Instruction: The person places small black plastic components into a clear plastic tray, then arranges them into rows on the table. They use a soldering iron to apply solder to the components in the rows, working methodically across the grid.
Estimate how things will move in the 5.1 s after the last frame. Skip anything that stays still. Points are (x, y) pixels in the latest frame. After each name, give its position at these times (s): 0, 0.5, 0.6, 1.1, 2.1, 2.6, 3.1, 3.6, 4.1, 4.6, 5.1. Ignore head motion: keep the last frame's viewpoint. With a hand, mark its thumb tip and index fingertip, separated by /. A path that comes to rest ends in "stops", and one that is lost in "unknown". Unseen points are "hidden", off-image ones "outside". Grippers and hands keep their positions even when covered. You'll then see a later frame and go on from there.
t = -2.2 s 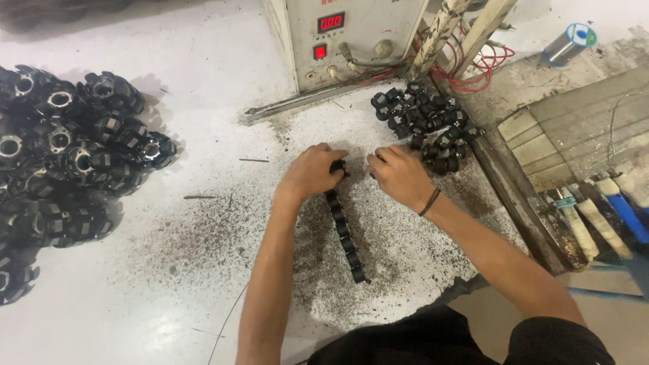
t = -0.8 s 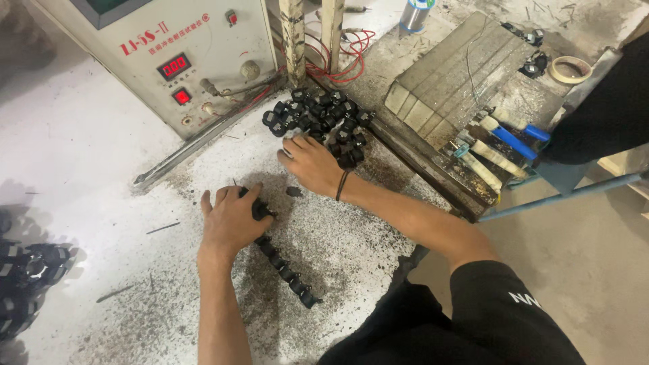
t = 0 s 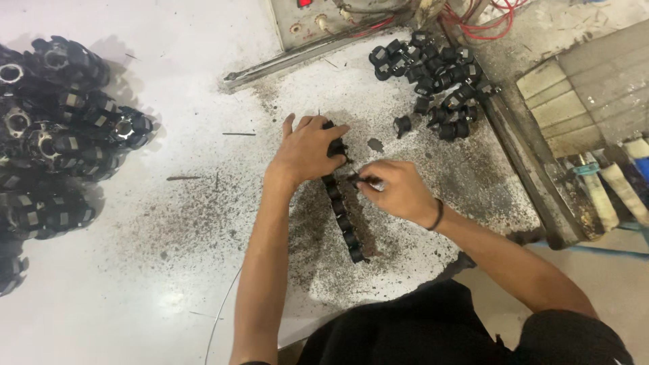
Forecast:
small black plastic component: (363, 181) hidden hidden hidden hidden hidden hidden (349, 166) stops
small black plastic component: (403, 125) (393, 145) (383, 179) (359, 185) stops
small black plastic component: hidden hidden hidden (420, 107) hidden hidden (367, 199) stops
small black plastic component: hidden hidden hidden hidden (390, 185) (367, 210) (372, 214) stops
small black plastic component: hidden hidden hidden hidden hidden hidden (403, 186) (372, 224) (373, 226) stops
small black plastic component: hidden hidden hidden hidden hidden hidden hidden hidden (389, 256) (384, 249) (378, 243)
small black plastic component: hidden hidden hidden hidden hidden hidden hidden hidden (467, 126) (403, 123) (349, 121)
left hand: (340, 163)/(345, 128) (346, 180)/(344, 123) (347, 180)/(344, 126) (351, 181)/(350, 122) (358, 212)/(360, 125) (357, 208)/(359, 125) (356, 203)/(349, 158) (365, 215)/(367, 210) (368, 233)/(372, 226) (371, 241)/(373, 236) (355, 182)/(354, 173)
right hand: (358, 183)/(361, 176) (392, 162)/(387, 155) (379, 184)/(378, 176) (404, 117)/(419, 104) (402, 194)/(388, 176) (409, 173)/(406, 162) (421, 197)/(404, 176) (405, 176)/(419, 167) (390, 260)/(398, 248) (441, 142)/(448, 123) (351, 128)/(362, 128)

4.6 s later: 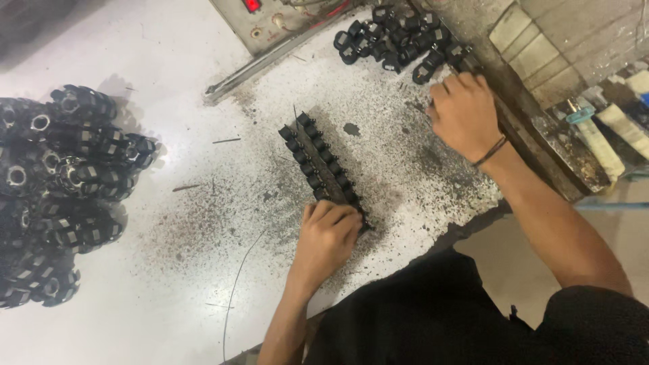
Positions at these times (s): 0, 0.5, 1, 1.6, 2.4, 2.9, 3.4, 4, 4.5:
small black plastic component: (375, 103) (326, 111) (322, 105) stops
small black plastic component: hidden hidden (358, 112) (325, 118) hidden hidden hidden hidden hidden
small black plastic component: hidden hidden hidden (339, 40) (336, 130) hidden hidden hidden hidden
small black plastic component: hidden hidden hidden hidden hidden (363, 150) (350, 139) hidden hidden
small black plastic component: hidden hidden hidden hidden hidden (369, 62) (368, 74) (357, 154) hidden
small black plastic component: hidden hidden hidden hidden hidden hidden hidden (394, 62) (389, 102)
left hand: (358, 223)/(359, 218) (335, 169)/(332, 160) (312, 116)/(313, 99) (329, 116)/(333, 92) (337, 127)/(341, 101) (342, 138)/(342, 101) (347, 146)/(340, 96) (347, 148)/(341, 100) (354, 159)/(346, 94)
right hand: (423, 114)/(425, 94) (332, 117)/(343, 115) (370, 113)/(367, 110) (353, 54)/(337, 35) (357, 92)/(352, 78) (371, 145)/(372, 143) (375, 81)/(363, 69) (359, 161)/(365, 159) (392, 99)/(382, 87)

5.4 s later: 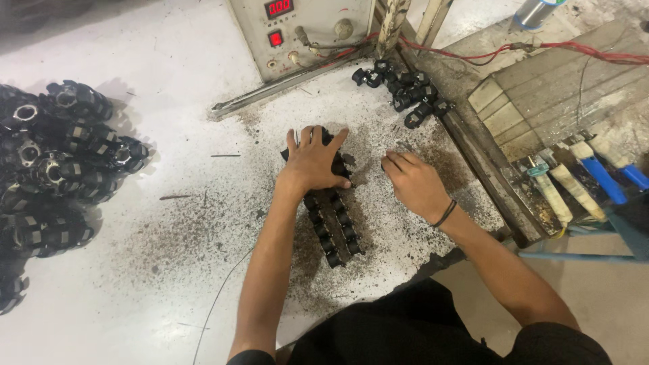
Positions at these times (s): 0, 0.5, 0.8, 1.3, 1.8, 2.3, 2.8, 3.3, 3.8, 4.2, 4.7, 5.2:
small black plastic component: (386, 162) (357, 194) stops
small black plastic component: hidden hidden (413, 119) (422, 112) (374, 214) (364, 207) stops
small black plastic component: hidden hidden hidden hidden hidden hidden (400, 169) (394, 205) (368, 218) hidden hidden hidden
small black plastic component: hidden hidden hidden hidden hidden hidden hidden (397, 113) (394, 114) (398, 202) (386, 210) (374, 217)
left hand: (348, 191)/(345, 130) (349, 191)/(344, 132) (350, 190)/(345, 132) (348, 192)/(343, 132) (354, 204)/(349, 130) (355, 202)/(348, 131) (358, 213)/(354, 202) (359, 213)/(360, 207) (358, 215)/(360, 210) (364, 230)/(366, 222) stops
right hand: (391, 171)/(385, 160) (361, 199)/(365, 197) (360, 188)/(367, 192) (412, 144)/(403, 127) (376, 214)/(377, 210) (388, 133)/(386, 122) (398, 178)/(396, 163) (400, 215)/(394, 205) (398, 132)/(394, 116) (393, 212)/(398, 196) (381, 218)/(384, 214) (376, 219)/(373, 212)

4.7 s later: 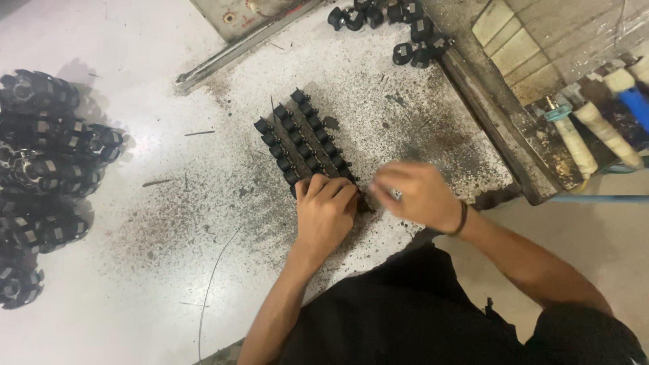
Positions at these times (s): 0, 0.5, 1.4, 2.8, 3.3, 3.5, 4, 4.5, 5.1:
small black plastic component: (377, 176) (366, 184) hidden (362, 207) stops
small black plastic component: hidden (401, 55) (401, 55) (401, 55) (319, 86) hidden hidden hidden hidden
small black plastic component: hidden hidden hidden (337, 56) (341, 94) (329, 104) hidden hidden hidden
small black plastic component: hidden hidden hidden (357, 27) (357, 27) (357, 27) (363, 77) (337, 114) hidden
left hand: (353, 198)/(354, 193) (353, 195)/(356, 189) (363, 213)/(366, 206) (314, 92)/(315, 73) (326, 90)/(330, 77) (329, 94)/(336, 82) (337, 107)/(340, 87) (340, 112)/(339, 81) (339, 121)/(339, 88)
right hand: (373, 184)/(376, 180) (372, 184)/(368, 176) (401, 93)/(392, 80) (358, 64)/(342, 53) (352, 107)/(354, 93) (352, 112)/(354, 103) (381, 85)/(375, 83) (366, 35)/(374, 15) (363, 105)/(371, 102)

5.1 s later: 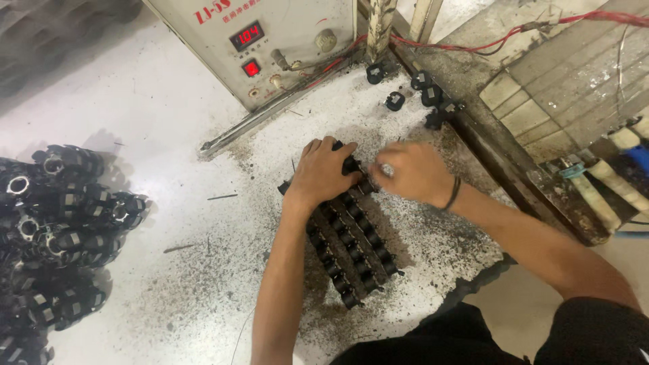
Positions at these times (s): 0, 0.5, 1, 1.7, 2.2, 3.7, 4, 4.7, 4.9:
small black plastic component: (394, 100) (384, 209) (369, 198) stops
small black plastic component: (434, 120) (434, 120) (421, 154) (399, 185) (381, 209) stops
small black plastic component: hidden hidden hidden hidden (413, 217) (391, 224) stops
small black plastic component: hidden hidden hidden (426, 96) hidden (461, 119) (443, 152) (396, 238) (397, 235)
left hand: (357, 178)/(354, 146) (366, 191)/(352, 144) (370, 200)/(357, 140) (434, 318)/(432, 214) outside unknown
right hand: (378, 161)/(385, 158) (389, 209)/(390, 201) (422, 162)/(426, 149) (451, 124)/(451, 113) (433, 212)/(436, 207) (465, 149)/(451, 135) (443, 230)/(442, 221) (410, 166)/(413, 163) (417, 93)/(414, 85)

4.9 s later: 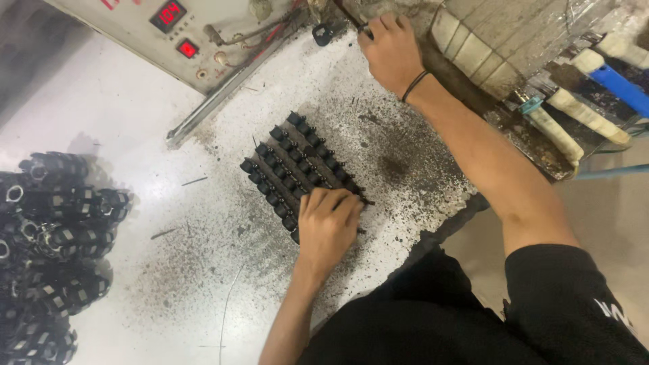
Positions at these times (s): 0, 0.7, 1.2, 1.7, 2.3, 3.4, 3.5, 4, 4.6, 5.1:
small black plastic component: (367, 32) (371, 209) (370, 214) hidden hidden hidden hidden hidden hidden hidden
small black plastic component: (322, 34) (322, 34) (326, 69) (334, 89) hidden hidden hidden hidden hidden hidden
left hand: (359, 203)/(355, 196) (362, 210)/(362, 201) (341, 209)/(337, 205) (358, 203)/(351, 202) (159, 300)/(114, 310) outside outside outside outside outside
right hand: (375, 49)/(371, 40) (376, 203)/(389, 202) (332, 72)/(334, 69) (337, 93)/(342, 81) (285, 217)/(261, 211) (298, 243)/(267, 226) (300, 238)/(270, 222) (300, 217)/(275, 210) (298, 245)/(268, 228) (289, 252)/(259, 233)

